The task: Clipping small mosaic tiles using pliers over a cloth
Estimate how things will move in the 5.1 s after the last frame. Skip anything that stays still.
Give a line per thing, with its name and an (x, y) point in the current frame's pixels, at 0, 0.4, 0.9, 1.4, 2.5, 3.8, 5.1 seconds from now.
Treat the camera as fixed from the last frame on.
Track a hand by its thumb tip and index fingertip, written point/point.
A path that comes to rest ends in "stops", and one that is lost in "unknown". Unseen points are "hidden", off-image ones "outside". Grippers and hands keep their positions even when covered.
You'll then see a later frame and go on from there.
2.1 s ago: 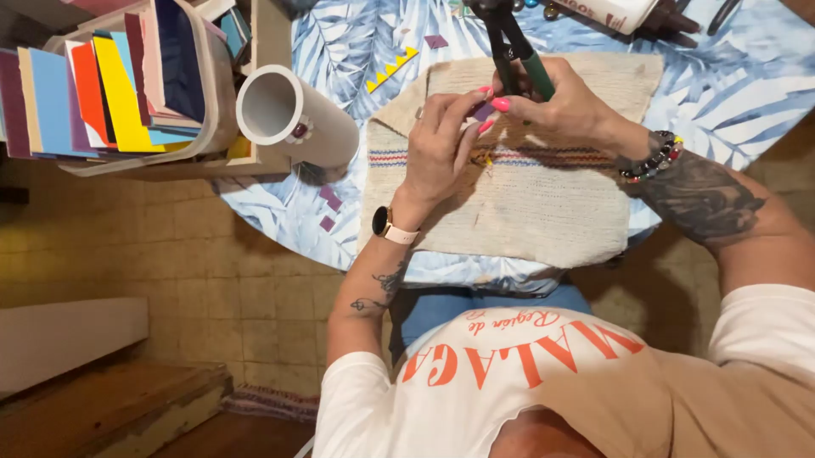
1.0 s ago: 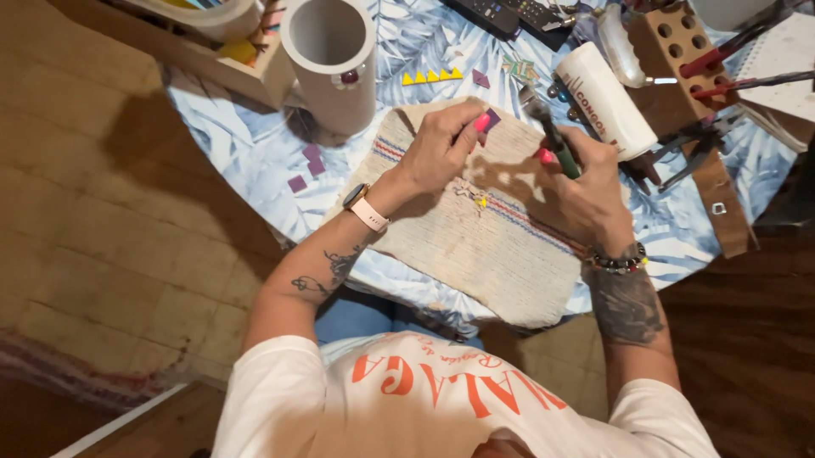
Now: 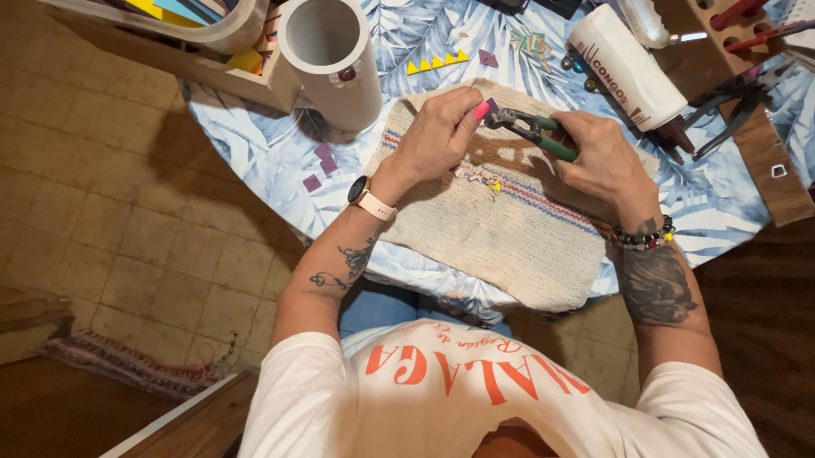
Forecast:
green-handled tile nippers: (532, 130) (533, 130) (533, 131) (531, 131) (535, 129) (533, 129) (573, 114)
purple mosaic tile: (492, 108) (492, 110) (492, 112) (491, 112) (493, 111) (494, 114) (509, 137)
left hand: (483, 107)/(480, 122) (483, 110)/(483, 124) (486, 111)/(482, 123) (482, 111)/(484, 120) (487, 108)/(480, 126) (488, 110)/(477, 126) (511, 130)/(490, 154)
right hand: (552, 162)/(549, 128) (552, 159)/(548, 130) (550, 159)/(549, 134) (552, 163)/(548, 135) (554, 149)/(550, 134) (562, 153)/(551, 132) (556, 135)/(546, 128)

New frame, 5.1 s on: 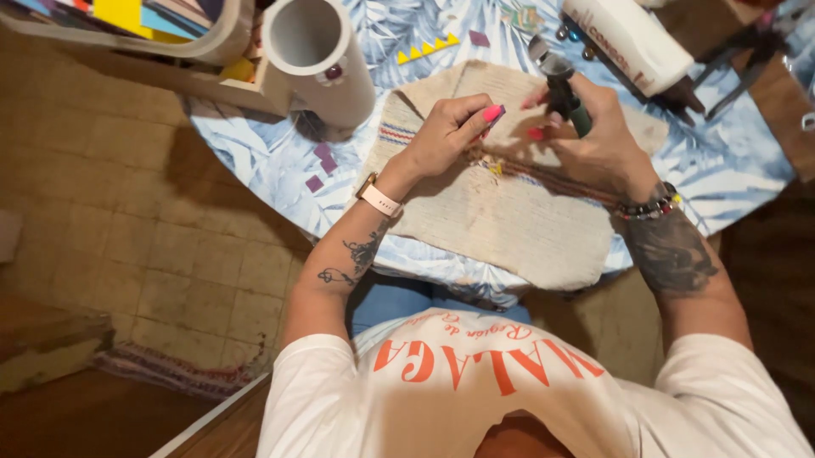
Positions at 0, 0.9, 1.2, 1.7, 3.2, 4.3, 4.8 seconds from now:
green-handled tile nippers: (560, 87) (535, 111) (529, 100) (523, 113) stops
purple mosaic tile: (497, 117) (498, 119) (464, 93) (473, 102) stops
left hand: (497, 110)/(479, 137) (496, 112)/(496, 131) (460, 83)/(455, 104) (470, 93)/(458, 111) (471, 95)/(463, 115) (475, 101)/(468, 111) (472, 99)/(466, 109)
right hand: (545, 110)/(535, 104) (515, 140)/(525, 100) (548, 122)/(546, 100) (551, 131)/(549, 117) (555, 134)/(551, 126) (553, 133)/(552, 126) (555, 133)/(545, 111)

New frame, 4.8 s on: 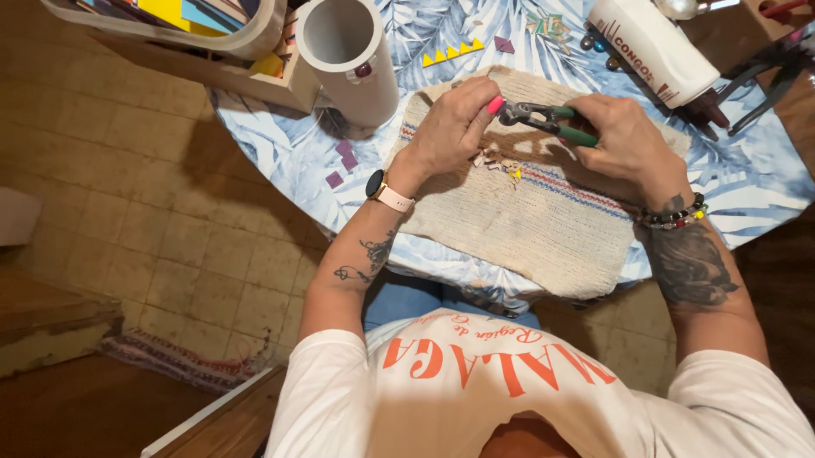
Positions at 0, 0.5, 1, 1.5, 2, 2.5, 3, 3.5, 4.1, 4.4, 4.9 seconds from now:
green-handled tile nippers: (546, 118) (546, 118) (545, 119) (548, 117) (549, 117) (614, 50) (631, 58) (599, 72) (593, 63) stops
purple mosaic tile: (503, 106) (503, 107) (503, 106) (504, 106) (504, 105) (520, 70) (530, 48) stops
purple mosaic tile: (334, 179) (334, 179) (334, 179) (334, 179) (334, 179) (334, 179) (334, 179) (334, 179) (333, 181) (335, 181) (412, 149)
left hand: (497, 102)/(491, 113) (500, 104)/(488, 118) (499, 105)/(490, 119) (500, 104)/(488, 118) (501, 106)/(491, 121) (523, 50)/(508, 44) (496, 196)/(493, 182) (337, 194)/(316, 171) (356, 188)/(330, 167) (345, 185)/(334, 176) (432, 156)/(417, 134)
right hand: (576, 141)/(566, 119) (581, 145)/(568, 119) (572, 141)/(571, 128) (570, 137)/(567, 120) (576, 140)/(576, 127) (599, 91)/(604, 79) (601, 86)/(595, 81) (572, 108)/(564, 104) (567, 110)/(557, 106) (570, 109)/(561, 101) (569, 111)/(561, 108)

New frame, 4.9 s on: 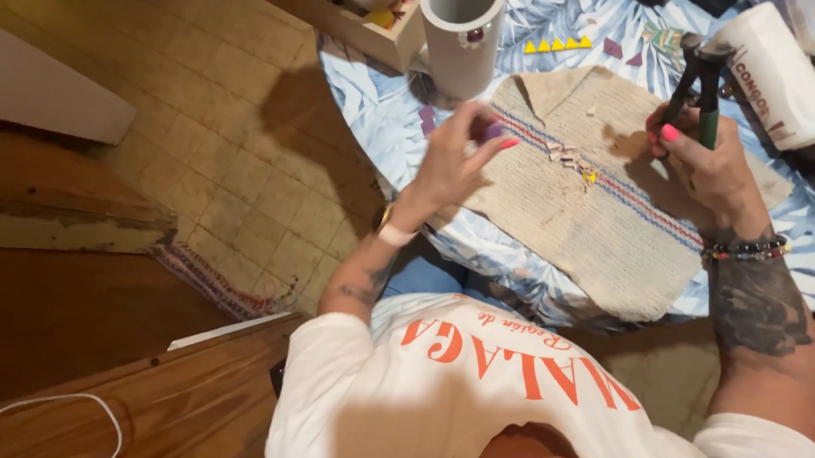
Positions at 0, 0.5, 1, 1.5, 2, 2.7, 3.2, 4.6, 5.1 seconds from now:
green-handled tile nippers: (699, 87) (694, 98) (661, 115) (648, 130) (644, 135) (643, 138) (643, 138) (634, 145) (628, 145)
purple mosaic tile: (492, 131) (585, 85) (604, 78) (614, 96) (607, 105) (610, 107) (608, 108) (613, 118) (606, 116)
left hand: (509, 142)/(501, 117) (582, 79)/(602, 73) (598, 87)/(619, 62) (604, 96)/(636, 82) (595, 106)/(625, 92) (600, 106)/(628, 94) (598, 107)/(625, 96) (609, 116)/(590, 128) (605, 116)/(593, 127)
right hand: (659, 132)/(650, 129) (655, 138)/(646, 133) (671, 155)/(669, 135) (658, 161)/(664, 140) (663, 169)/(662, 144) (668, 172)/(663, 143) (666, 169)/(663, 147) (650, 172)/(669, 170) (659, 168)/(667, 166)

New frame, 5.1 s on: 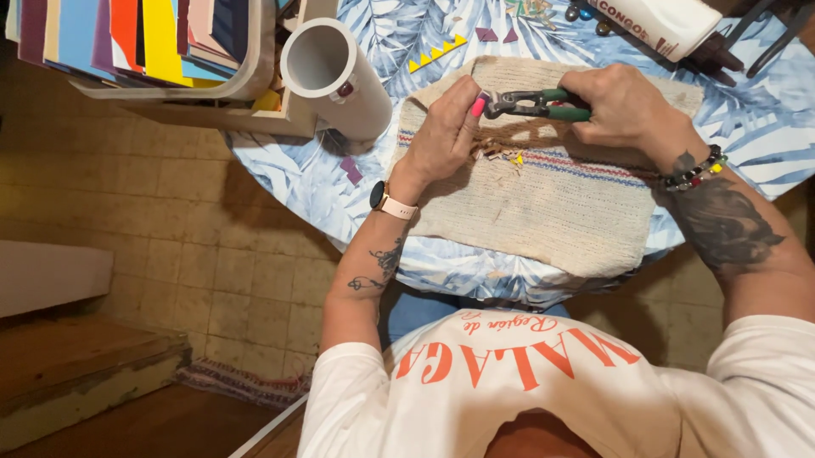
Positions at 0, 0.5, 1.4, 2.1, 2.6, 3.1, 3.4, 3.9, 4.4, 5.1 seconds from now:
green-handled tile nippers: (534, 104) (534, 99) (535, 100) (531, 115) (529, 123) (537, 86) (534, 90) (530, 97) stops
purple mosaic tile: (485, 99) (484, 95) (484, 95) (461, 95) (452, 89) (460, 93) (469, 92) (478, 90) stops
left hand: (482, 101)/(480, 113) (477, 98)/(471, 115) (479, 99)/(473, 115) (460, 94)/(446, 104) (443, 86)/(445, 83) (454, 85)/(458, 79) (460, 86)/(467, 79) (470, 89)/(474, 81) stops
right hand: (570, 114)/(577, 109) (560, 115)/(554, 98) (568, 117)/(570, 107) (563, 86)/(565, 64) (569, 78)/(568, 78) (553, 100)/(559, 65) (555, 109)/(551, 87) (561, 116)/(548, 91) (562, 113)/(553, 97) (557, 114)/(556, 102)

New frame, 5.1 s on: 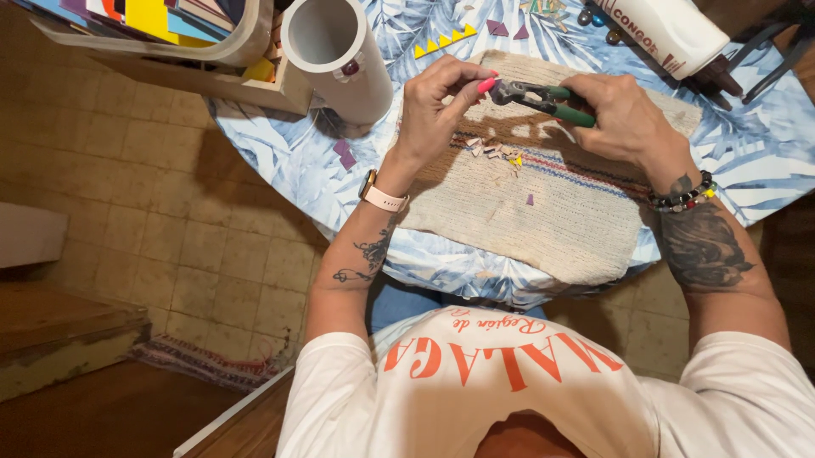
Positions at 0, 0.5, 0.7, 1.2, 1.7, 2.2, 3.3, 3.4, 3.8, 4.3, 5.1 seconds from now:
purple mosaic tile: (494, 84) (492, 95) (496, 94) (495, 97) (494, 94) (495, 93) (507, 96) stops
left hand: (488, 82)/(492, 76) (487, 90)/(480, 104) (491, 90)/(481, 109) (492, 93)/(481, 112) (492, 92)/(485, 112) (493, 90)/(480, 112) (504, 90)/(488, 112) stops
right hand: (563, 116)/(563, 104) (565, 122)/(564, 113) (571, 126)/(569, 113) (569, 125)/(566, 118) (567, 119)/(577, 117) (562, 121)/(559, 108) (570, 123)/(568, 117) (569, 123)/(569, 118) (569, 121)/(574, 120) (575, 120)/(572, 115) (566, 122)/(566, 114)

